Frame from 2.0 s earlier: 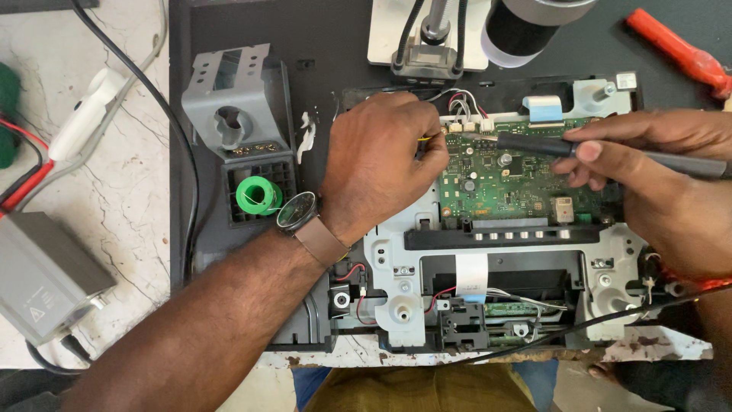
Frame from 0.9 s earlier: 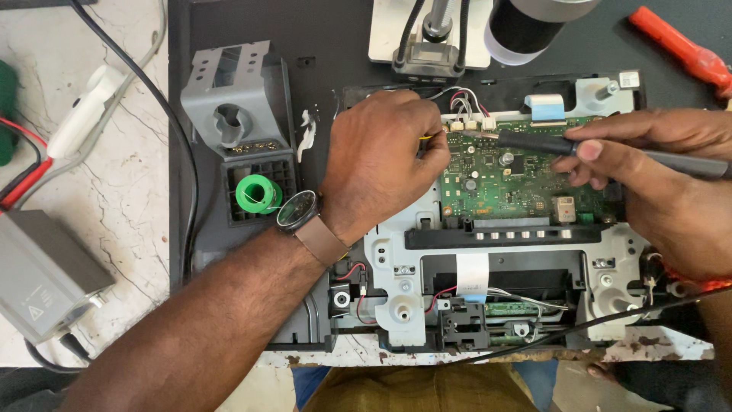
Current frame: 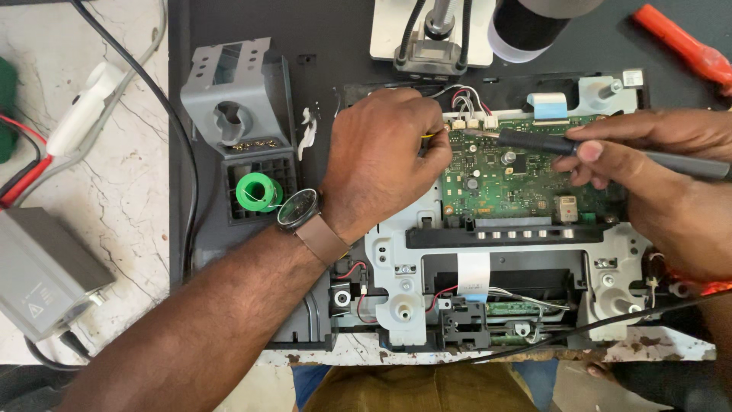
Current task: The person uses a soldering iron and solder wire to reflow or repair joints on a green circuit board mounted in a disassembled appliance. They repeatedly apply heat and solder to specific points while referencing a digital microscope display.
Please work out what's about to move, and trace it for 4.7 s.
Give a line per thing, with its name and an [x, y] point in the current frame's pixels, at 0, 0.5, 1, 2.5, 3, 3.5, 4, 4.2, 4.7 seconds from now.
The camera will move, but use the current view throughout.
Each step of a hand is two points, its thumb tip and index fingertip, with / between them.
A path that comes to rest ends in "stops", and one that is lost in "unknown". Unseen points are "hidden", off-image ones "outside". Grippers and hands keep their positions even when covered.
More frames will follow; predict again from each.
right hand: [584, 153]/[578, 140] [588, 160]/[570, 141] [577, 147]/[575, 137] [587, 155]/[572, 141] [581, 141]/[567, 134] stops

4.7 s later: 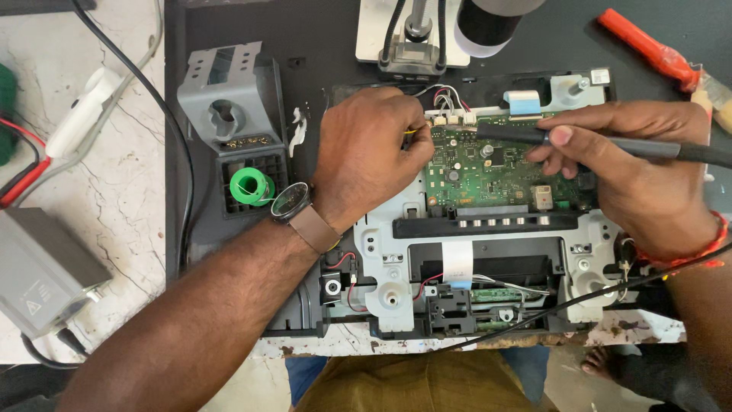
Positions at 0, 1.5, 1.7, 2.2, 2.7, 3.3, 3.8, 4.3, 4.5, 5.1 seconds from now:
grey and black soldering iron: [579, 140] [583, 142] [603, 143] [572, 138] [562, 144] [556, 142] stops
thin solder wire with yellow sleeve: [421, 129] [420, 131] [436, 132] [417, 134] stops
left hand: [422, 133]/[411, 135] [421, 139]/[410, 138] [441, 143]/[429, 141] [421, 144]/[411, 139] [419, 149]/[407, 144] stops
right hand: [555, 131]/[546, 129] [557, 135]/[554, 131] [585, 139]/[570, 127] [563, 134]/[548, 124] [551, 138]/[532, 130] [545, 139]/[528, 128] stops

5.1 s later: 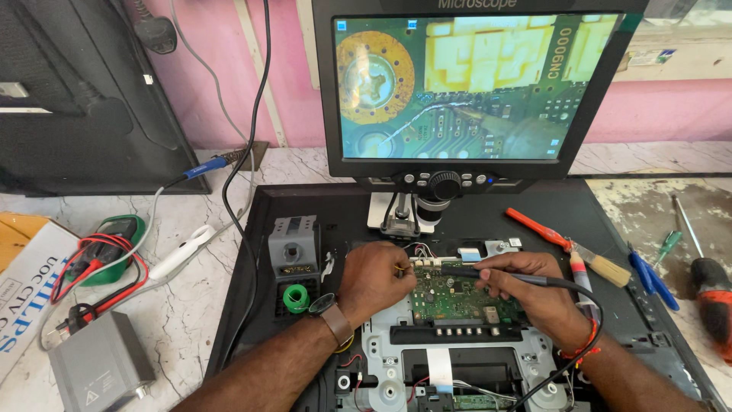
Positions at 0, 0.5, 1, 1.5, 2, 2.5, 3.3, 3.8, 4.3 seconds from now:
grey and black soldering iron: [498, 276] [496, 278] [502, 275] [509, 270] [517, 263] [493, 278] [484, 281] [485, 274] [485, 274]
thin solder wire with yellow sleeve: [407, 268] [407, 269] [405, 266] [406, 267] [418, 268] [450, 293] [458, 296] stops
left hand: [410, 277]/[403, 276] [410, 278]/[403, 276] [410, 275]/[402, 273] [410, 277]/[404, 274] [423, 275]/[421, 271] [442, 298]/[443, 291] [449, 307]/[450, 298] stops
right hand: [488, 275]/[479, 268] [487, 275]/[478, 268] [494, 272]/[484, 264] [501, 266]/[491, 260] [506, 258]/[490, 258] [466, 309]/[472, 279] [467, 306]/[469, 284] [470, 308]/[472, 278] [473, 311]/[472, 281]

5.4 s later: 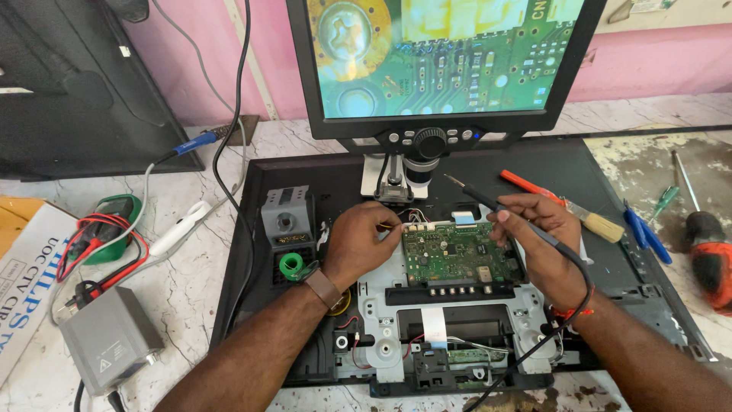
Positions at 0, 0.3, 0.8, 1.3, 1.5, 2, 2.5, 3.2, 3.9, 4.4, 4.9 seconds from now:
grey and black soldering iron: [511, 215] [509, 219] [508, 222] [504, 225] [503, 226] [501, 226] [500, 227] [499, 230] [497, 235] stops
right hand: [506, 216]/[501, 200] [504, 218]/[499, 204] [501, 222]/[495, 208] [499, 225]/[491, 212] [498, 224]/[490, 212] [495, 227]/[487, 215] [494, 226]/[486, 214] [492, 230]/[482, 217] [490, 233]/[481, 222] stops

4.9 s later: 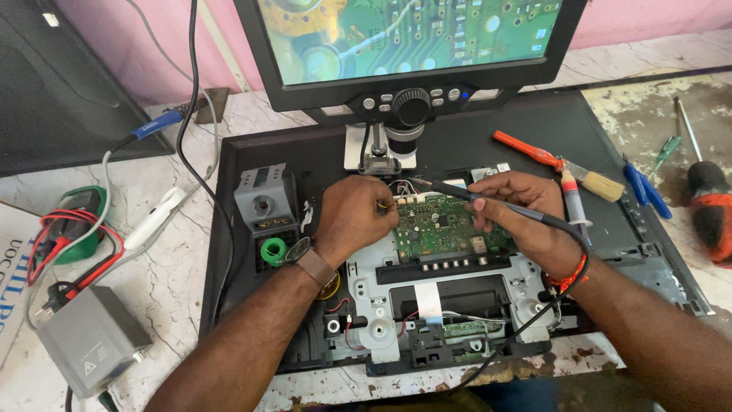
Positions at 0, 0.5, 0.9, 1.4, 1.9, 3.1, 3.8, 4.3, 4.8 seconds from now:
grey and black soldering iron: [488, 204] [488, 205] [491, 205] [487, 212] [486, 216] stops
right hand: [482, 203]/[471, 191] [480, 204]/[471, 190] [482, 206]/[472, 193] [481, 214]/[471, 203] [478, 216]/[469, 206] [479, 218]/[471, 207] stops

